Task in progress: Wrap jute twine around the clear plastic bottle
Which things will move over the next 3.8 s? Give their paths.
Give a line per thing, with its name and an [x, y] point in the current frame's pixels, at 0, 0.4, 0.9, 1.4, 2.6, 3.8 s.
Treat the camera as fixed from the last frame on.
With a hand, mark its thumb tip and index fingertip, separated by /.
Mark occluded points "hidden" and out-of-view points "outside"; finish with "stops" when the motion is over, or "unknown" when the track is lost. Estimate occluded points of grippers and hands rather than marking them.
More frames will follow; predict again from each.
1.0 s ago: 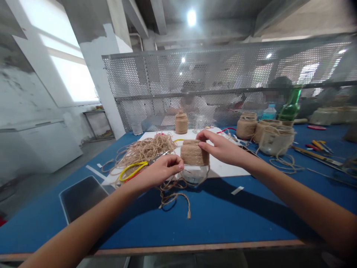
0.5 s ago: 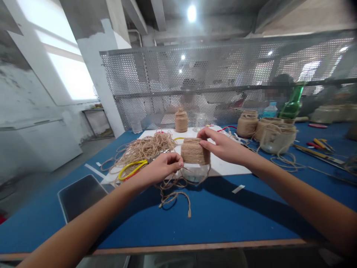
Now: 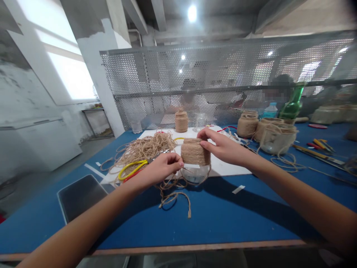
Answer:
left hand: [186, 164]/[181, 169] [185, 164]/[180, 170] [186, 164]/[180, 170] [186, 164]/[181, 169] [187, 162]/[179, 167] [179, 161]/[177, 163]
right hand: [202, 142]/[198, 142] [197, 157]/[198, 142] [201, 165]/[196, 142] [201, 166]/[198, 143] [202, 165]/[199, 143] [200, 152]/[194, 142]

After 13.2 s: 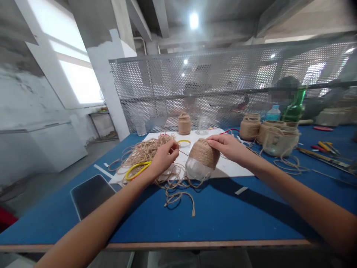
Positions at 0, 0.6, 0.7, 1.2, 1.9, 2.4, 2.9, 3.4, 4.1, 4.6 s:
jute twine strand: [179, 151] [188, 162] [189, 163] [190, 162] [192, 162] [193, 162] [194, 163] [202, 169] [204, 169] [201, 169]
left hand: [178, 151]/[179, 152] [188, 160]/[190, 162] [188, 160]/[191, 162] [191, 160]/[194, 160] [195, 160]/[194, 160] [194, 162]/[196, 160] [193, 161]/[199, 159] [204, 178]/[200, 180] [206, 168]/[202, 168] [204, 166]/[197, 164]
right hand: [209, 142]/[202, 145] [208, 141]/[204, 148] [208, 141]/[206, 150] [208, 142]/[205, 150] [207, 142]/[205, 149] [207, 141]/[206, 150] [209, 141]/[205, 148] [209, 140]/[204, 147] [209, 141]/[210, 151] [208, 143]/[203, 148]

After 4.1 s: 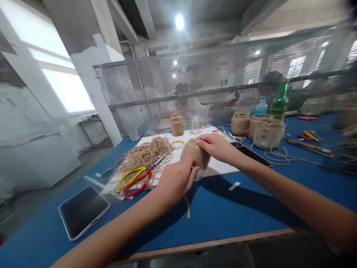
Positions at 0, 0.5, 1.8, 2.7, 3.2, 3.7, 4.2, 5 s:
clear plastic bottle half wrapped in twine: [196, 159] [196, 159] [193, 159] [194, 160] [194, 160] [194, 161] [194, 162] [203, 165]
jute twine strand: [195, 170] [192, 170] [178, 158] [183, 161] [182, 164] [180, 162] [180, 161] [189, 167]
left hand: [197, 168]/[193, 169] [195, 167]/[188, 165] [178, 158]/[177, 159] [184, 161]/[181, 164] [187, 162]/[181, 166] [182, 162]/[177, 165] [181, 160]/[182, 161] [195, 169]/[188, 167]
right hand: [198, 141]/[200, 151] [197, 143]/[193, 148] [207, 168]/[192, 140] [196, 162]/[203, 149] [194, 161]/[203, 148] [196, 163]/[202, 149] [197, 166]/[201, 151] [199, 141]/[203, 153]

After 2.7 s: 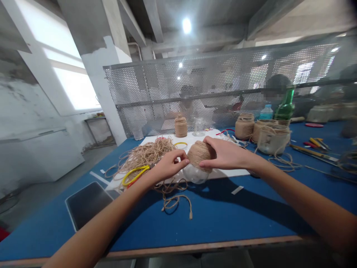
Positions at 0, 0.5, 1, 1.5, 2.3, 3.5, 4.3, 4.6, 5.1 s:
clear plastic bottle half wrapped in twine: [199, 162] [198, 162] [198, 162] [198, 163] [207, 167] [203, 170] [203, 171] [209, 170] [208, 169]
jute twine strand: [187, 162] [186, 165] [184, 163] [184, 162] [193, 168] [188, 175] [189, 176] [193, 177] [191, 174]
left hand: [188, 162]/[185, 165] [191, 163]/[185, 166] [186, 162]/[181, 166] [185, 161]/[186, 162] [199, 170]/[192, 168] [195, 175]/[186, 168] [196, 177]/[187, 174] [204, 177]/[191, 171] [195, 174]/[191, 170]
right hand: [201, 164]/[207, 151] [199, 162]/[207, 150] [200, 165]/[207, 151] [201, 167]/[206, 152] [204, 143]/[208, 155] [206, 147]/[217, 154] [208, 149]/[207, 157] [205, 146]/[216, 155] [208, 145]/[220, 153]

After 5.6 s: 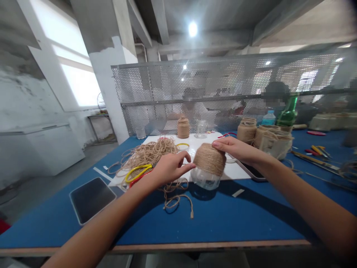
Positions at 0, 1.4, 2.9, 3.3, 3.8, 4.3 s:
clear plastic bottle half wrapped in twine: [208, 166] [200, 162] stops
jute twine strand: [191, 167] [189, 165] [190, 167] [190, 166] [185, 160] [172, 159]
left hand: [195, 166]/[189, 164] [194, 163]/[188, 161] [195, 163]/[189, 165] [191, 162]/[189, 164] [184, 155]/[182, 159] [162, 146]/[161, 149]
right hand: [213, 144]/[218, 154] [204, 166]/[202, 147] stops

